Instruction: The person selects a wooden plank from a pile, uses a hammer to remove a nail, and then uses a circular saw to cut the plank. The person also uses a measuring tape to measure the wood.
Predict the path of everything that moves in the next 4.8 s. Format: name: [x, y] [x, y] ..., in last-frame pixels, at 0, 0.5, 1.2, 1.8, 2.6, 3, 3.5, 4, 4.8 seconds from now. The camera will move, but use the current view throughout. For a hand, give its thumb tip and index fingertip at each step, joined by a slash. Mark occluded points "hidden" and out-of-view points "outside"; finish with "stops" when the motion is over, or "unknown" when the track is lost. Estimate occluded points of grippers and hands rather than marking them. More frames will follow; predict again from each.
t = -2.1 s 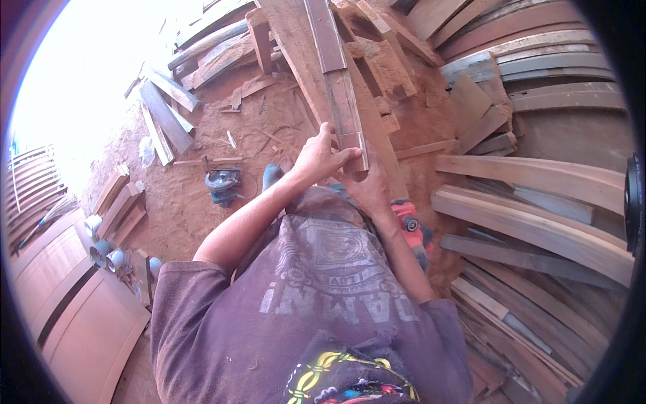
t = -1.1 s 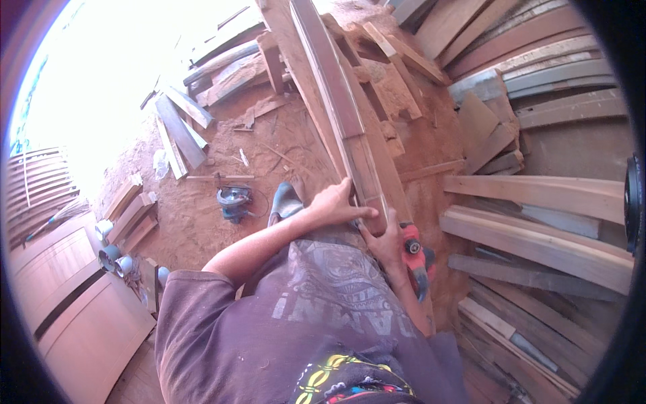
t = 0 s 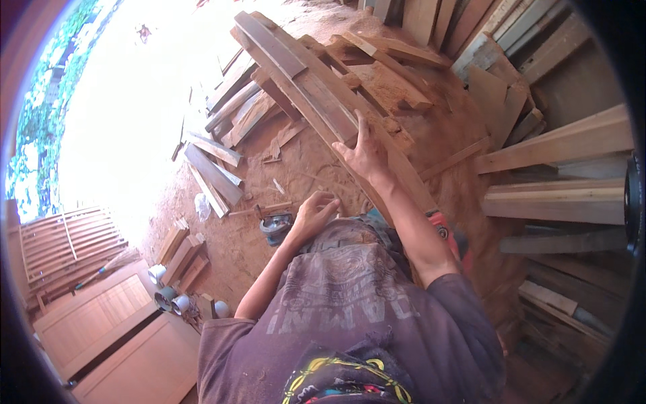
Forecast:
left hand: [338, 202]/[331, 198] [355, 212]/[351, 206] [343, 207]/[341, 200] [304, 194]/[308, 200] [303, 190]/[303, 192] [315, 184]/[314, 186] [323, 190]/[320, 191] [342, 210]/[337, 209] [344, 217]/[342, 218]
right hand: [339, 142]/[359, 112] [387, 208]/[394, 194] [371, 216]/[377, 207] [340, 208]/[347, 199] [377, 231]/[383, 225] [463, 315]/[460, 310] [462, 336]/[461, 341] [473, 331]/[475, 336] [480, 313]/[484, 316]

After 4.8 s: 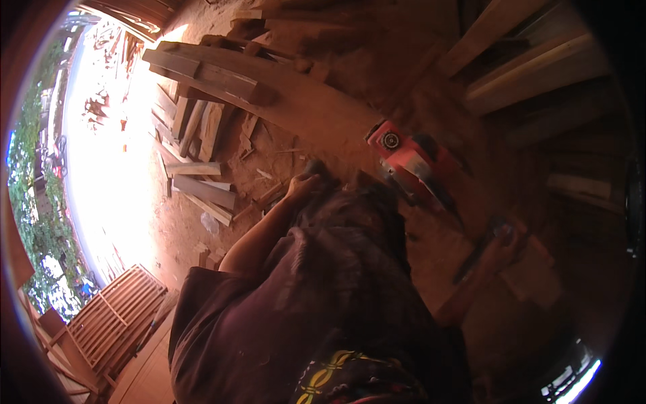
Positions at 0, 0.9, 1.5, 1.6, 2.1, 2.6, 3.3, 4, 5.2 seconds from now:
chisel with black and yellow handle: [412, 234] [412, 234] [412, 234] [412, 234] [412, 234] [412, 234] [416, 234] [350, 236] [280, 203]
left hand: [316, 175]/[317, 178] [293, 208]/[294, 209] [336, 260]/[326, 250] [344, 270]/[333, 259] [344, 281]/[337, 266] [334, 262]/[329, 260] [325, 261]/[323, 255] [325, 254]/[321, 246] [292, 207]/[282, 203]
right hand: [504, 224]/[511, 226] [370, 279]/[374, 276] [408, 277]/[409, 273] [411, 279]/[411, 276] [406, 288]/[405, 289] [398, 241]/[396, 240] [413, 247]/[415, 238] [354, 242]/[360, 239] [488, 234]/[495, 237]

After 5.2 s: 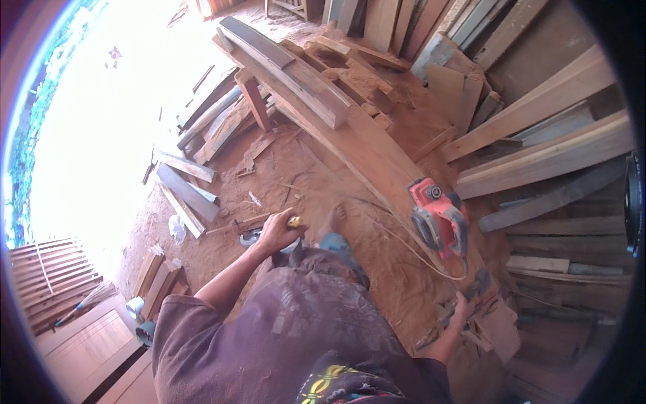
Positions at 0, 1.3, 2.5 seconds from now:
chisel with black and yellow handle: [294, 222] [344, 102] [360, 108]
hammer with blocky head and dark handle: [460, 303] [446, 156] [393, 107]
left hand: [308, 228]/[296, 222] [359, 111]/[358, 93] [375, 111]/[372, 89]
right hand: [461, 292]/[465, 296] [453, 166]/[457, 181] [393, 130]/[397, 141]

